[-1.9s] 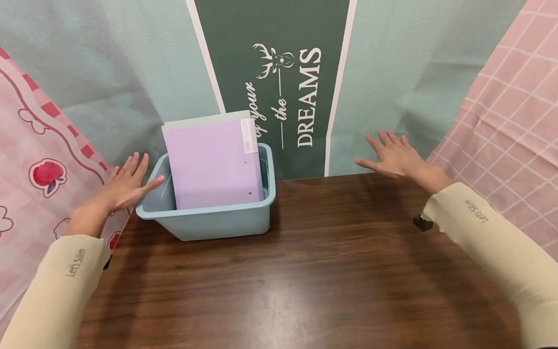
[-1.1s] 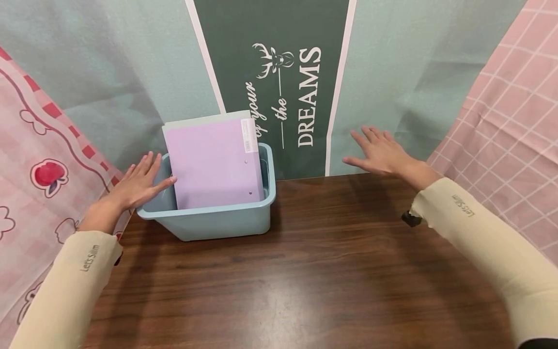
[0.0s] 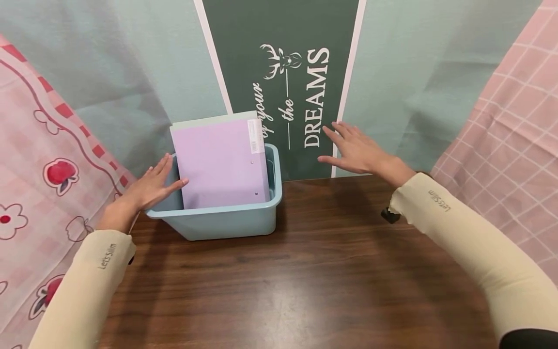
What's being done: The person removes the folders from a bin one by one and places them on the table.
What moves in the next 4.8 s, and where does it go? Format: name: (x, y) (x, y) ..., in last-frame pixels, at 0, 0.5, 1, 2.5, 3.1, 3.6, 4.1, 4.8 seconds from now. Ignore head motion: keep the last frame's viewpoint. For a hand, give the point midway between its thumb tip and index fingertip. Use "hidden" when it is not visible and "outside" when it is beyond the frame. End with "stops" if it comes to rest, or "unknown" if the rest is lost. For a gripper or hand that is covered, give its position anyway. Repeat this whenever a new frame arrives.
right hand: (329, 141) (314, 140) unknown

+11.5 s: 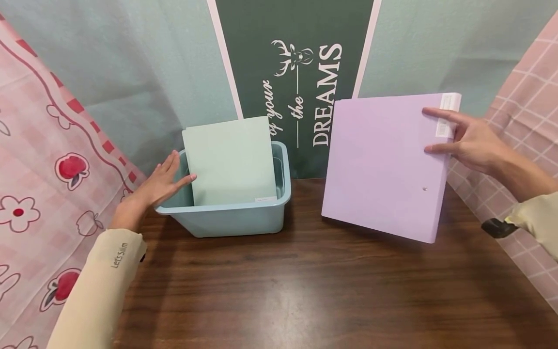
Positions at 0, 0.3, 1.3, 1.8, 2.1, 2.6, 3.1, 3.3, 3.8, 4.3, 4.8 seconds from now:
purple folder: (388, 165) (391, 170) (407, 196) (415, 201) (417, 201) (419, 203) (426, 205) (431, 206) (436, 209) (436, 211) (434, 216)
right hand: (434, 130) (433, 134) (435, 156) (437, 162) (434, 163) (434, 171) (435, 173) (441, 175) (448, 178) (442, 177) (449, 187)

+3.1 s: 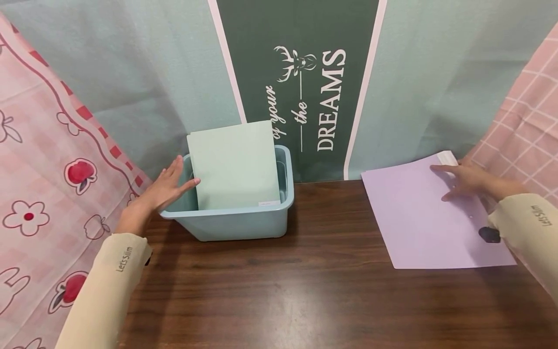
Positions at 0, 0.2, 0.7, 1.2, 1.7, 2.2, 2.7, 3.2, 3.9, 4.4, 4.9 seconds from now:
purple folder: (433, 214) (438, 215) (448, 216) (443, 219) (439, 230) (444, 239) stops
right hand: (444, 181) (450, 183) (458, 186) (452, 185) (459, 195) (457, 193) (450, 190) (440, 187) (426, 184) (412, 181) (395, 180)

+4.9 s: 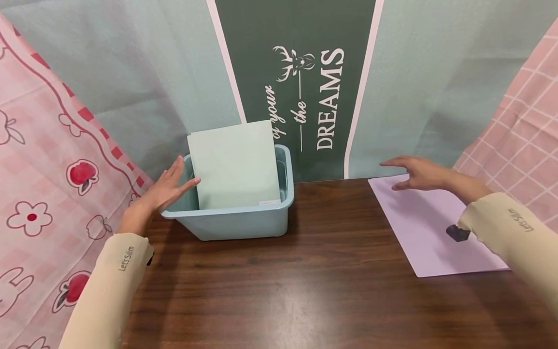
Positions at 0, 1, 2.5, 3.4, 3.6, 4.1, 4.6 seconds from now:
right hand: (395, 177) (377, 173) (347, 165) (326, 163) (322, 162) (310, 161) (302, 159)

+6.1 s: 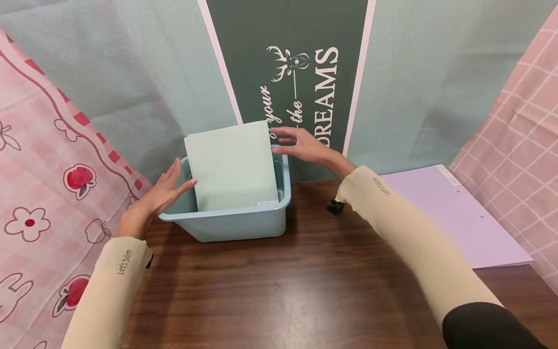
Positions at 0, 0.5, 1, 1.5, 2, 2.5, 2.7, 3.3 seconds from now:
right hand: (277, 139) (269, 137) (261, 136) (256, 141) (252, 147) (255, 149) (256, 146) unknown

